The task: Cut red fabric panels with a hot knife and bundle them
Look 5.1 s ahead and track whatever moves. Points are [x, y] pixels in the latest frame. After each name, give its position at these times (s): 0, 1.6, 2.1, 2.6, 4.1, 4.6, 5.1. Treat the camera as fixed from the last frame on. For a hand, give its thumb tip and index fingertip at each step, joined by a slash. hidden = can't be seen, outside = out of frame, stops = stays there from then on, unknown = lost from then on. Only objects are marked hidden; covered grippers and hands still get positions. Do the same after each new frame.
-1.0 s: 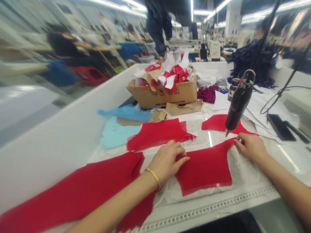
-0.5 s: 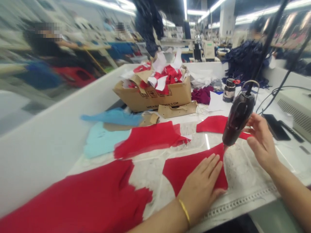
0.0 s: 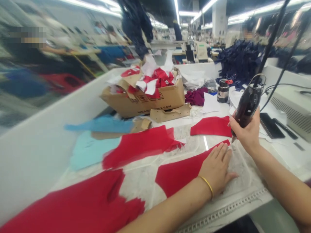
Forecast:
black hot knife: [247, 107] hidden [267, 145] [264, 149] [218, 164] [221, 164] [231, 165]
left hand: [239, 172]/[231, 150] [220, 210]/[218, 176] [219, 210]/[215, 174] [204, 198]/[207, 174] [157, 205]/[175, 191] [154, 206]/[174, 189] [154, 206]/[174, 188]

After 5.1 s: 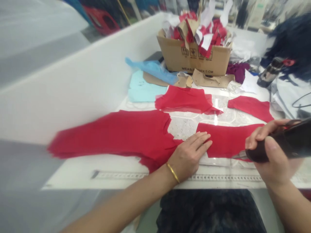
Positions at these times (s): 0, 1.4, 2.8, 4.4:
black hot knife: [284, 142] [256, 98] [231, 92] [249, 109]
left hand: [196, 149]/[212, 143] [195, 152]/[209, 145] [199, 154]/[208, 148] [200, 167]/[209, 160]
right hand: [261, 136]/[273, 123] [225, 103]/[236, 95] [197, 103]/[202, 100] [219, 112]/[231, 98]

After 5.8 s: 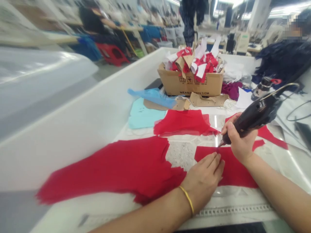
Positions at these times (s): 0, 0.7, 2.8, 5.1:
black hot knife: [254, 116] [277, 117] outside outside
left hand: [222, 172]/[224, 161] [233, 173]/[239, 165] [248, 169]/[257, 160] unknown
right hand: [225, 122]/[232, 120] [241, 123]/[246, 128] [278, 115]/[291, 112] unknown

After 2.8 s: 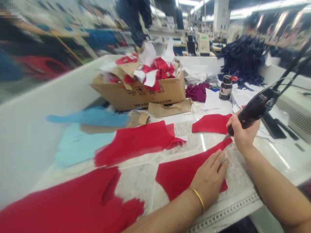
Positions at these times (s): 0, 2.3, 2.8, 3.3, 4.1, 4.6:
black hot knife: [255, 109] [260, 130] stops
red fabric panel: [187, 173] hidden hidden outside outside [66, 214]

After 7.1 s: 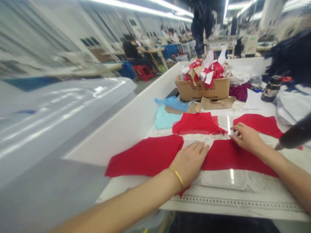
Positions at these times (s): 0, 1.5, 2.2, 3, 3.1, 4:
black hot knife: [297, 134] [297, 134] [297, 134] [310, 114] [309, 119] outside
sheer red fabric panel: [198, 124] [231, 148] [238, 151] hidden hidden hidden
left hand: [196, 156]/[208, 147] [208, 158]/[209, 164] [215, 159]/[216, 161] [273, 205]/[272, 176] [285, 218]/[282, 180] [280, 212]/[273, 178]
right hand: [232, 135]/[230, 132] [279, 166]/[274, 164] [289, 173]/[284, 171] [280, 129]/[293, 119] [278, 127]/[289, 121] outside

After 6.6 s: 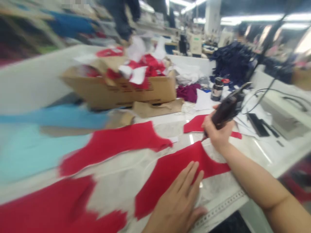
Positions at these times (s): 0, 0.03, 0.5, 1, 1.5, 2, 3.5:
black hot knife: [226, 111] [211, 112] [196, 125] [165, 149] [85, 214] [101, 195] [161, 126]

